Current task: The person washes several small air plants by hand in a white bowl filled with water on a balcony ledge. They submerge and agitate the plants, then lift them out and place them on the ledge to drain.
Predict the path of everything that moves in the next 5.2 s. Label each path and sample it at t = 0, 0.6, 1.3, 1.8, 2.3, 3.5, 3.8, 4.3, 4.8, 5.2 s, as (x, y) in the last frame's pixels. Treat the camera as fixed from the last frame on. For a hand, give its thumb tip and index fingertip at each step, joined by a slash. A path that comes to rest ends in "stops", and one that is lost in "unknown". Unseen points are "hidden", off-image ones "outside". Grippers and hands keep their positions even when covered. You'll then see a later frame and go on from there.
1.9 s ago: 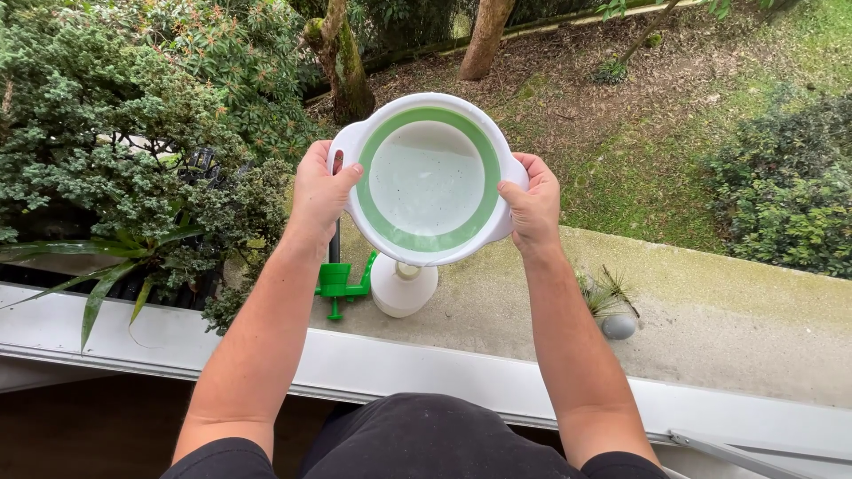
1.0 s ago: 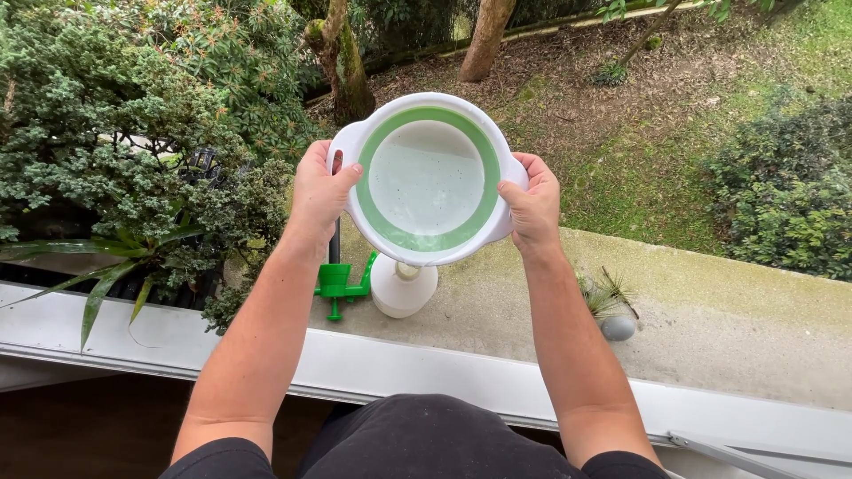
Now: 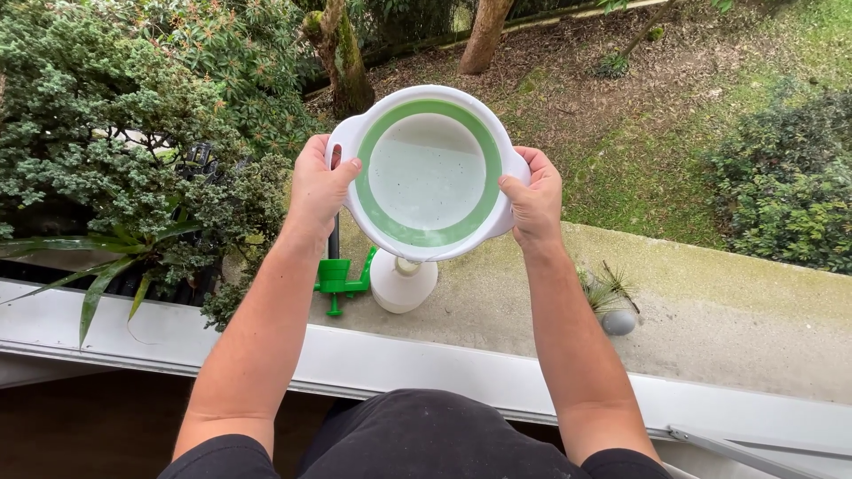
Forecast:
white and green bowl: (429, 173) (428, 174) (427, 173) (427, 173) (426, 171) (427, 170) (426, 172) (424, 174) (449, 195) (521, 234)
left hand: (362, 166)/(351, 143) (361, 166)/(349, 144) (360, 164)/(348, 143) (360, 164)/(349, 144) (360, 165)/(349, 143) (360, 162)/(349, 141) (359, 164)/(349, 142) (360, 165)/(348, 142) (390, 175)/(382, 156) (460, 207)/(450, 187)
right hand: (497, 182)/(508, 152) (496, 183)/(508, 152) (495, 181)/(507, 151) (495, 181)/(508, 151) (495, 181)/(508, 151) (496, 180)/(510, 151) (495, 181)/(508, 151) (492, 184)/(504, 154) (521, 198)/(527, 177) (586, 242)/(591, 223)

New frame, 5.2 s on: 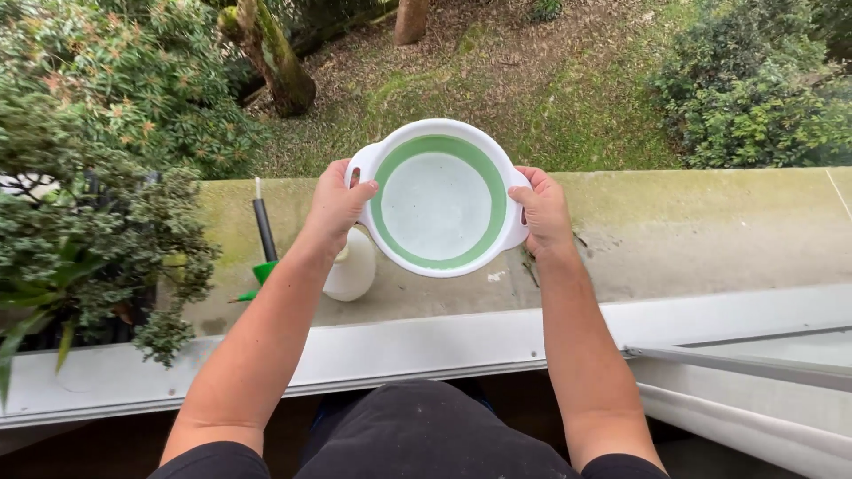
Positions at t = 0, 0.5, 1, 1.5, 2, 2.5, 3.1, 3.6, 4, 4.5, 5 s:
white and green bowl: (438, 197) (463, 234) (454, 247) stops
large spiky air plant: (541, 238) (541, 238) (541, 238) (541, 238) (541, 238) (541, 238) (552, 231) (569, 215) (490, 214) (467, 215) (481, 215)
left hand: (376, 182)/(363, 165) (417, 209)/(398, 195) (420, 218)/(403, 205) (453, 218)/(439, 192) (540, 230)/(534, 204) (543, 226)/(534, 221) (558, 221)/(554, 220) (567, 205)/(560, 203) (486, 199)/(481, 198) (440, 196)/(437, 197) (453, 197)/(451, 197)
right hand: (510, 191)/(511, 170) (517, 247)/(518, 230) (500, 269)/(499, 256) (538, 265)/(543, 251) (562, 259)/(575, 236) (562, 266)/(568, 253) (568, 263)/(574, 254) (533, 240)/(538, 225) (494, 234)/(498, 223) (492, 227)/(482, 224) (489, 234)/(495, 222)

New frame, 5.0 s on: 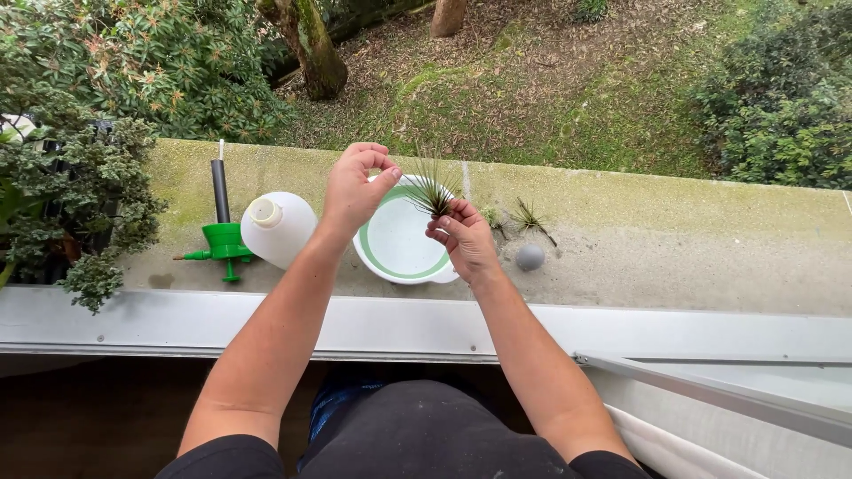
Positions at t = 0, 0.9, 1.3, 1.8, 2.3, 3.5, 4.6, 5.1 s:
large spiky air plant: (434, 197) (445, 182) (433, 189) (415, 210) (414, 235) (406, 222) (420, 230) (406, 235)
left hand: (396, 172)/(393, 172) (441, 221)/(433, 199) (443, 211)/(433, 192) (416, 225)/(407, 207) (406, 249)/(398, 240) (393, 244)/(389, 225) (410, 247)/(406, 225) (412, 239)/(404, 216)
right hand: (440, 218)/(449, 207) (450, 206)/(466, 196) (434, 210)/(450, 201) (440, 222)/(453, 187) (458, 216)/(452, 194) (468, 220)/(459, 208) (452, 228)/(444, 216) (453, 227)/(449, 211)

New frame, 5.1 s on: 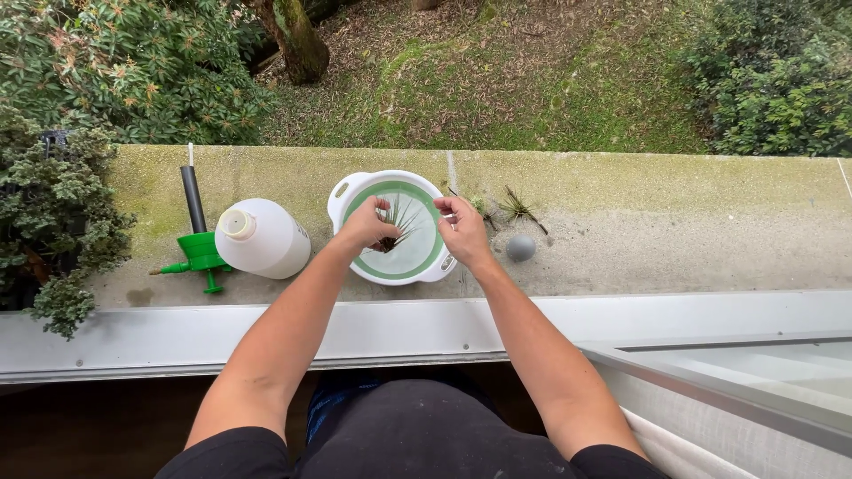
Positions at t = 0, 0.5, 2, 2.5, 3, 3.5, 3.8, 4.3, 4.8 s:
left hand: (398, 235)/(389, 211) (396, 233)/(369, 198) (394, 233)/(372, 190) (396, 253)/(384, 232) (395, 238)/(388, 227) (394, 239)/(388, 225) (390, 226)/(372, 215) (387, 235)/(373, 223) (411, 228)/(398, 207)
right hand: (439, 221)/(434, 204) (423, 238)/(427, 202) (437, 227)/(444, 202) (438, 227)/(446, 202) (436, 228)/(445, 202) (445, 222)/(445, 202) (445, 221)/(445, 201) (443, 221)/(445, 201) (486, 211)/(491, 197)

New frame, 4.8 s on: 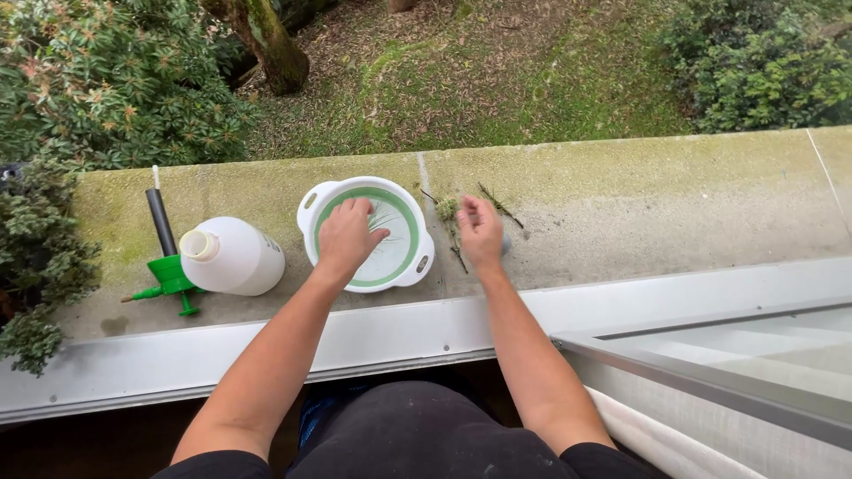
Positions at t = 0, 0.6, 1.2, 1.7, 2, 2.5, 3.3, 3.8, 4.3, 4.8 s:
air plant on a long twig: (498, 205) (498, 205) (503, 183) (447, 173) (409, 188) (379, 203) (370, 218) (382, 246) (384, 245) (390, 245)
left hand: (385, 234)/(369, 214) (451, 225)/(448, 204) (450, 217)/(447, 199) (437, 207)/(431, 180) (407, 211)/(401, 190) (382, 217)/(372, 201) (383, 225)/(374, 215) (371, 254)/(370, 251) (378, 264)/(376, 244) (382, 249)/(386, 247)
right hand: (459, 211)/(464, 196) (513, 220)/(515, 209) (516, 207)/(518, 204) (450, 201)/(456, 196) (410, 216)/(418, 211) (381, 228)/(390, 222) (401, 233)/(406, 222) (415, 232)/(420, 218) stops

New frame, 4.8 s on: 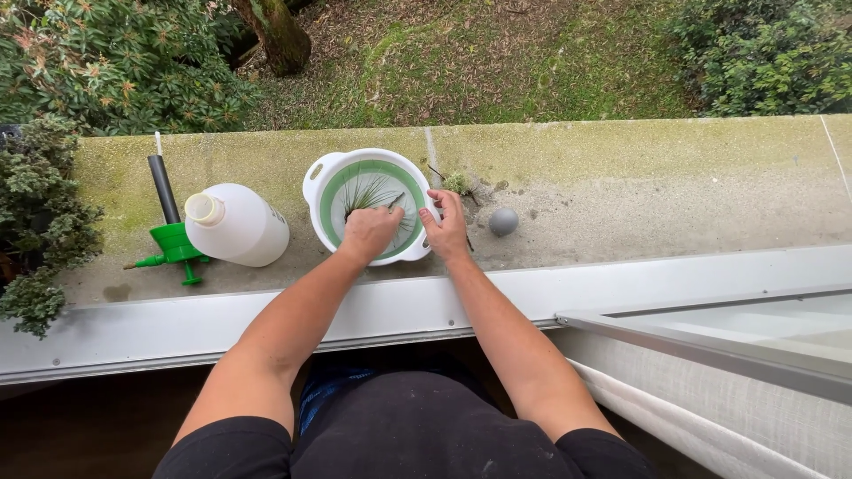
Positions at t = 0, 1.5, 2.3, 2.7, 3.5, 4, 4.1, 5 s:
small dark air plant on a twig: (441, 174) (441, 174) (441, 174) (441, 174) (486, 171) (497, 165) (493, 166) (421, 181)
left hand: (388, 222)/(392, 220) (383, 220)/(389, 216) (386, 211)/(387, 194) (398, 206)/(399, 190) (408, 202)/(409, 189) (447, 189)/(449, 171) (453, 188)/(456, 167) (416, 204)/(421, 197)
right hand: (419, 206)/(429, 192) (430, 203)/(432, 191) (470, 193)/(473, 177) (465, 212)/(471, 188) (493, 179)/(491, 176) (503, 171)/(506, 166) (496, 175)/(499, 168) (427, 187)/(427, 142)

